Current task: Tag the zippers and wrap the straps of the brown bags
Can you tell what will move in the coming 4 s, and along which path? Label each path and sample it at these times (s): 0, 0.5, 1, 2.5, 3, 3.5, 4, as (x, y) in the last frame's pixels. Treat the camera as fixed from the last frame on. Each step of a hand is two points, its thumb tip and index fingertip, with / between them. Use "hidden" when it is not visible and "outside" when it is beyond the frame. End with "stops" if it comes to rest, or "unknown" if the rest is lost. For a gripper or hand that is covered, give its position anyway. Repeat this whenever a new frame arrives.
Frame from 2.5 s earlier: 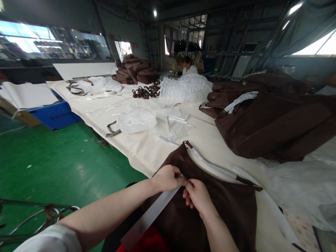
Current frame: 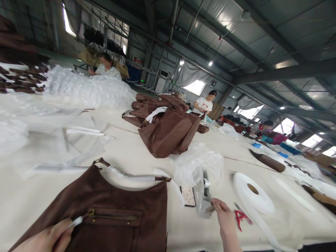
long white wrapping strip: hidden hidden (75, 229) outside outside outside outside
right hand: (214, 200)/(212, 202) (214, 217)/(213, 219) unknown

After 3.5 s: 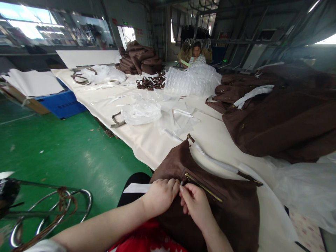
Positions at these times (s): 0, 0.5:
long white wrapping strip: (141, 188) (181, 185)
left hand: (176, 192)/(178, 185) (178, 185)/(176, 191)

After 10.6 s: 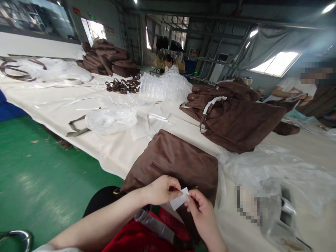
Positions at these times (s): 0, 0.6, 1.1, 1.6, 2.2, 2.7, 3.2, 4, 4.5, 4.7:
small white wrapping piece: (180, 199) (187, 185) (188, 186) (181, 198) (176, 210) (178, 211) (179, 212) (195, 215) (226, 211) (234, 208)
red-handled snips: outside outside outside (206, 241) (184, 248) (183, 247) (184, 248) (196, 248) (235, 239) (251, 237)
left hand: (181, 195)/(180, 197) (188, 185)/(182, 191) (191, 187)/(187, 189) (183, 198)/(177, 200) (176, 209)/(171, 214) (178, 212)/(174, 217) (180, 213)/(175, 218) (200, 218)/(192, 221) (230, 215)/(222, 216) (237, 210)/(234, 211)
right hand: (187, 197)/(185, 202) outside/(318, 245) unknown

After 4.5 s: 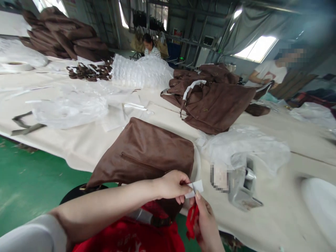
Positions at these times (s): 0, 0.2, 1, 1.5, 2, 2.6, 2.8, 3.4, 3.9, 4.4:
small white wrapping piece: (194, 189) (203, 185) (149, 172) (157, 177) (152, 187) (152, 174) stops
red-handled snips: (193, 213) (207, 207) (258, 209) stops
left hand: (196, 192)/(191, 194) (205, 186)/(203, 187) (154, 170)/(150, 174) (159, 173)/(157, 178) (151, 184)/(154, 187) (152, 175)/(155, 180) (154, 173)/(156, 180) (152, 176)/(155, 179) (150, 176)/(154, 177) (152, 174)/(154, 176)
right hand: (198, 193)/(194, 207) (210, 187)/(204, 198) unknown

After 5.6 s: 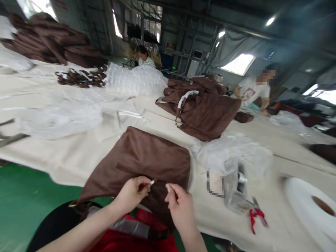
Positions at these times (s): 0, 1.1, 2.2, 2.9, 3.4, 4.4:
left hand: (151, 186)/(153, 189) (152, 186)/(152, 188) (149, 187)/(154, 186) (149, 192)/(155, 189) (148, 189)/(145, 185) (155, 184)/(156, 184)
right hand: (173, 188)/(170, 189) (250, 218)/(251, 223) (153, 187)/(152, 191) (154, 187)/(155, 194) (155, 189)/(156, 195) (155, 192)/(154, 193)

